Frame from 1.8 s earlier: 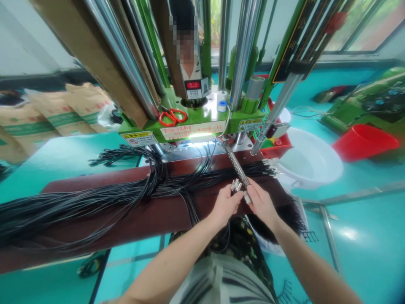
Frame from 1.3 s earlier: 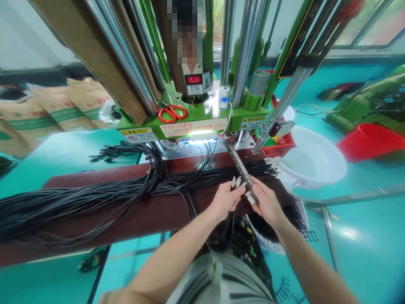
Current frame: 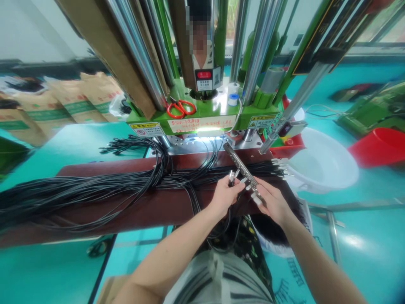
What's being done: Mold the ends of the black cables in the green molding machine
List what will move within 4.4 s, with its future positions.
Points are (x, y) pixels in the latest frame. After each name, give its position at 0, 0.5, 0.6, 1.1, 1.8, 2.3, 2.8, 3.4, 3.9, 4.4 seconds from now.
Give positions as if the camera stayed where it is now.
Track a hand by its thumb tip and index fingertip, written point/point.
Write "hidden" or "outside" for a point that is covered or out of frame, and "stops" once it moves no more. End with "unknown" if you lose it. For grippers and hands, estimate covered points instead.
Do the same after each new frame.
slotted metal jig bar: (244, 171) (241, 172) (239, 174) (242, 174) (239, 177) (238, 178) (241, 176) (238, 182) (249, 183) (236, 152)
bunch of black cables with metal plugs: (230, 194) (229, 197) (229, 197) (229, 201) (226, 204) (227, 204) (229, 202) (230, 204) (234, 204) (231, 174)
left hand: (247, 182)/(237, 186) (246, 183)/(235, 187) (246, 184)/(234, 188) (238, 178)/(234, 185) (211, 166)/(214, 175) (229, 173)/(221, 181) (216, 167)/(217, 182) (223, 169)/(215, 186) (222, 170)/(225, 180) (208, 175)/(209, 181)
right hand: (256, 184)/(249, 177) (253, 187)/(246, 178) (251, 189)/(245, 179) (254, 186)/(248, 177) (251, 189)/(246, 179) (252, 189)/(244, 180) (254, 187)/(248, 178) (253, 191)/(245, 182) (261, 189)/(255, 182) (244, 157)/(238, 155)

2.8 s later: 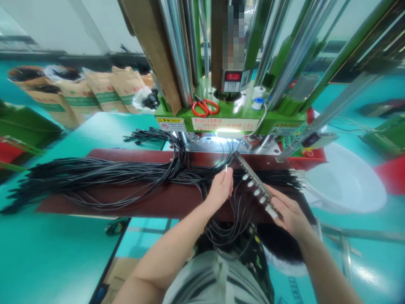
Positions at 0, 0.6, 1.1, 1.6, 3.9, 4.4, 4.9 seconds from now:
slotted metal jig bar: (257, 182) (253, 187) (264, 190) (252, 157) (240, 155) stops
bunch of black cables with metal plugs: (240, 207) (242, 209) (246, 209) (244, 179) (242, 173) stops
bunch of black cables with molded plugs: (228, 153) (228, 153) (228, 153) (228, 153) (230, 142) (225, 137) (235, 151)
left hand: (233, 169)/(232, 185) (241, 173)/(229, 189) (240, 173)/(240, 184) (226, 176)/(226, 182) (224, 134)/(226, 135) (225, 129)/(227, 122) (243, 142)/(250, 147)
right hand: (270, 196)/(263, 186) (269, 199)/(259, 189) (278, 199)/(269, 191) (262, 164)/(255, 160) (246, 122)/(245, 124) unknown

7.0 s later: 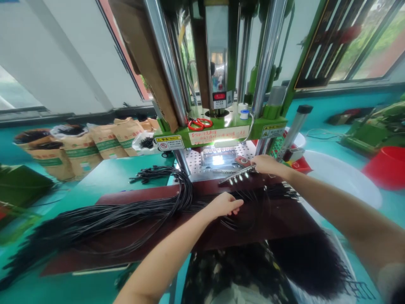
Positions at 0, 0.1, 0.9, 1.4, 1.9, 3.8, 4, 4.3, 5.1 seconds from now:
slotted metal jig bar: (239, 173) (236, 170) (241, 163) (233, 165) (232, 166) hidden hidden hidden hidden
bunch of black cables with metal plugs: (247, 196) (246, 192) (248, 185) (242, 185) (242, 186) (230, 170) stops
left hand: (242, 201)/(238, 211) (244, 201)/(239, 210) (258, 179)/(258, 182) (250, 175)/(248, 176) (249, 173)/(247, 176) (216, 154)/(217, 155) (214, 156)/(212, 155) (210, 160)/(210, 158) (216, 156)/(215, 157)

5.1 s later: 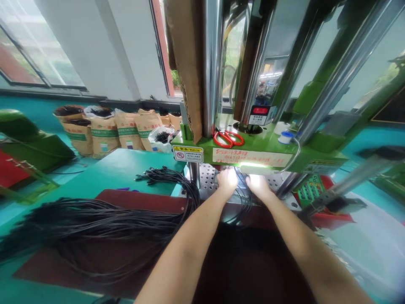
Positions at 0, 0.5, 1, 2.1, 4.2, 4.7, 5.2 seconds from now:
bunch of black cables with metal plugs: (244, 196) (244, 198) (244, 199) (243, 196) (255, 209) stops
left hand: (233, 175)/(231, 175) (235, 173)/(234, 172) (238, 175)/(237, 175) (239, 176)/(237, 169) (168, 289)/(164, 271) (167, 286)/(162, 271) (166, 289)/(157, 273)
right hand: (248, 177)/(246, 175) (244, 175)/(242, 174) (241, 173)/(241, 174) (242, 175)/(241, 173) outside/(337, 297) outside/(330, 278) outside/(321, 292)

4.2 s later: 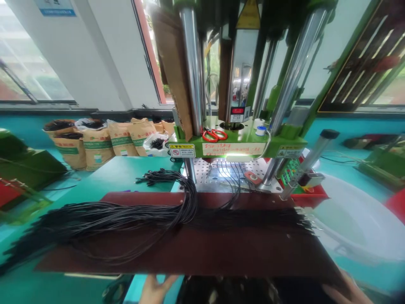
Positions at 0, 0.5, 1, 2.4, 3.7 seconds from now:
left hand: (175, 267)/(170, 256) (173, 264)/(168, 255) (172, 269)/(164, 259) (223, 282)/(227, 258) (266, 220)/(258, 225)
right hand: (320, 276)/(315, 256) (304, 264)/(308, 242) (303, 266)/(303, 254) (306, 270)/(304, 257) (319, 255)/(313, 231)

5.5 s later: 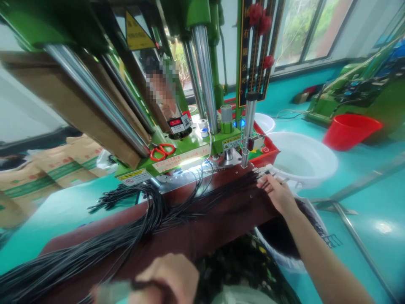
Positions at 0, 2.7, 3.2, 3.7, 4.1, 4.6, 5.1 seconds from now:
bunch of black cables with metal plugs: hidden (266, 196) (260, 204) (261, 203) (260, 233) (251, 230) (242, 225)
left hand: (183, 256)/(205, 267) (262, 200)/(262, 197) (234, 189)/(234, 187) (246, 210)/(246, 211) (261, 263)/(265, 264) (253, 217)/(260, 231) (246, 206)/(251, 214)

